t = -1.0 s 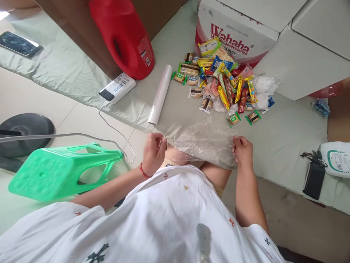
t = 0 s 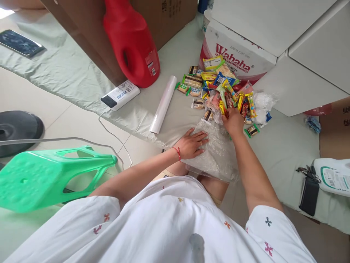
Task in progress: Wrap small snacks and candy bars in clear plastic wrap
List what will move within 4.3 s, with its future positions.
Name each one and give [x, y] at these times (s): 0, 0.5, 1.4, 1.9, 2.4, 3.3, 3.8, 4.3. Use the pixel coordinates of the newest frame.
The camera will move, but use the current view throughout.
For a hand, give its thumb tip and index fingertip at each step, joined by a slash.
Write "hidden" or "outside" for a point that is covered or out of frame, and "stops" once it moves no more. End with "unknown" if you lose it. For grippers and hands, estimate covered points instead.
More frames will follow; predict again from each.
bunch of yellow, red and green snack bars: [226, 104] [227, 98] [212, 148] [214, 145] [217, 143] [210, 146] [213, 151] [208, 149]
left hand: [204, 150]/[210, 141] [204, 150]/[210, 141] [197, 150]/[208, 134] [200, 149]/[209, 143] [196, 148]/[207, 135] [197, 148]/[206, 133] [199, 151]/[207, 135] [202, 150]/[206, 134]
right hand: [223, 115]/[226, 112] [225, 108]/[231, 103] [219, 151]/[218, 143] [218, 147]/[218, 138] [216, 155]/[216, 149] [209, 152]/[211, 142] [220, 135]/[219, 130] [214, 157]/[207, 155]

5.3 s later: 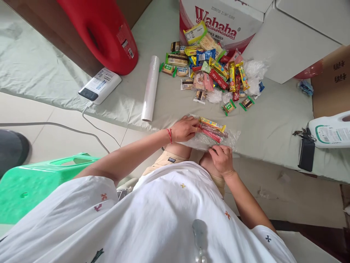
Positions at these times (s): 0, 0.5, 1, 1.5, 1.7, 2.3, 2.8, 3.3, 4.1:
clear plastic wrap sheet: [211, 134] [209, 130] [209, 127] [206, 125] [208, 126] [216, 127] [216, 128] [216, 127] [209, 124]
bunch of yellow, red and green snack bars: [212, 130] [209, 126] [210, 127] [206, 124] [207, 126] [214, 127] [214, 127] [214, 126] [210, 124]
left hand: [196, 133]/[202, 133] [196, 136]/[205, 130] [199, 119]/[195, 120] [195, 118]/[193, 118] [199, 118]/[199, 119] [207, 130]/[211, 119] [207, 130]/[211, 120] [207, 130]/[211, 120] [198, 123]/[204, 114]
right hand: [211, 154]/[205, 150] [223, 125]/[221, 126] [222, 126]/[222, 126] [207, 127]/[202, 120] [206, 126]/[201, 120] [227, 128]/[236, 128] [222, 136]/[229, 123] [232, 128]/[239, 125] [206, 135]/[206, 123]

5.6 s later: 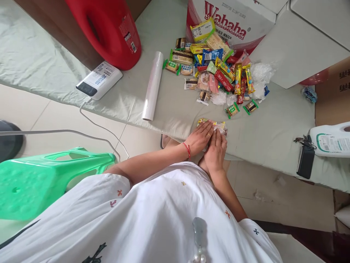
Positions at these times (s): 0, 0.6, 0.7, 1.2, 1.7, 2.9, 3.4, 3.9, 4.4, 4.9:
clear plastic wrap sheet: [213, 127] [217, 126] [217, 127] [223, 126] [224, 128] [223, 141] [222, 138] [225, 140] [229, 139] [280, 139]
bunch of yellow, red and green snack bars: [212, 127] [215, 125] [216, 127] [223, 126] [224, 128] [223, 141] [222, 140] [225, 142] [229, 141] [280, 139]
left hand: [209, 137]/[216, 127] [214, 130]/[216, 128] [214, 127]/[217, 126] [218, 129]/[222, 124] [218, 114]/[216, 118] [222, 120]/[231, 128] [226, 130]/[224, 129] [230, 139]/[229, 137] [236, 144]/[231, 141] [193, 128]/[190, 128]
right hand: [212, 142]/[213, 129] [226, 138]/[231, 127] [220, 135]/[225, 123] [223, 128]/[230, 113] [220, 133]/[219, 129] [233, 144]/[209, 142] [234, 150]/[223, 141] unknown

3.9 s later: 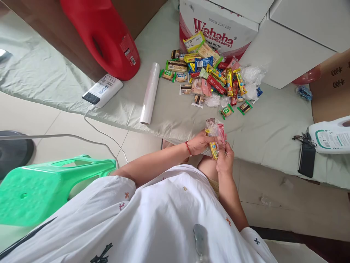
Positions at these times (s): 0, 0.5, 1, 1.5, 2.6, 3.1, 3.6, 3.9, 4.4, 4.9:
clear plastic wrap sheet: [216, 137] [220, 138] [273, 138] [306, 87] stops
bunch of yellow, red and green snack bars: [216, 139] [220, 139] [273, 138] [306, 87] stops
clear plastic wrap sheet: [253, 75] [253, 75] [253, 75] [253, 75] [270, 65] [217, 125] [215, 128] [220, 128] [213, 129] [212, 128]
left hand: [223, 137]/[223, 136] [230, 142]/[226, 140] [188, 129]/[186, 129] [178, 129]/[179, 128] [187, 125]/[190, 127] [217, 130]/[213, 130] [217, 134]/[214, 130] [212, 125]/[208, 129] [216, 131]/[211, 132] [204, 126]/[198, 127]

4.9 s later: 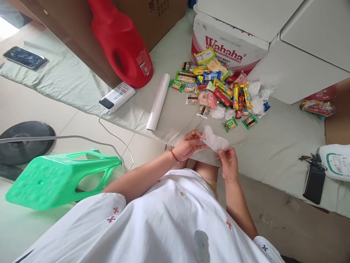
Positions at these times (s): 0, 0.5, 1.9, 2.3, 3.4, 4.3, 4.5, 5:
clear plastic wrap sheet: [214, 140] [220, 145] [219, 150] [220, 149] [224, 144] [198, 145] [208, 143] [211, 145]
left hand: [205, 140]/[200, 139] [205, 143]/[199, 141] [205, 142]/[199, 143] [196, 142]/[193, 145] [209, 133]/[206, 138] [169, 130]/[165, 121] [208, 149]/[207, 126] [194, 120]/[190, 128]
right hand: [220, 150]/[225, 148] [237, 144]/[236, 145] [266, 150]/[248, 145] [243, 139]/[242, 142] [254, 148]/[246, 146] [226, 153]/[227, 154] [224, 152]/[225, 153] [235, 159]/[236, 161]

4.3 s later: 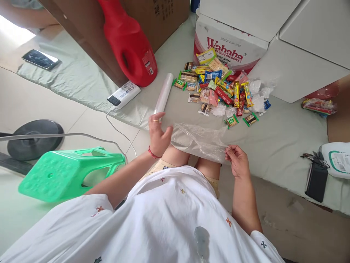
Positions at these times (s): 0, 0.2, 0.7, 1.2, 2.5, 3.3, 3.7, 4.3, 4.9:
clear plastic wrap sheet: [200, 141] [209, 139] [212, 141] stops
bunch of red, yellow and green snack bars: [223, 91] [223, 91] [223, 91] [223, 91] [218, 83] [212, 130] [212, 132] [208, 134] [207, 133]
left hand: [172, 125]/[168, 116] [209, 143]/[208, 122] [196, 117]/[192, 125] [196, 119]/[191, 126] [199, 132]/[201, 120] [196, 129]/[201, 119] [198, 132]/[202, 121] [195, 128]/[201, 121] [198, 129]/[202, 121]
right hand: [226, 147]/[227, 149] [224, 147]/[225, 149] [235, 154]/[236, 157] [224, 138]/[223, 138] [220, 94]/[223, 85] [218, 137]/[222, 134] [213, 138]/[213, 130] [213, 139]/[208, 130] [210, 127]/[209, 122]

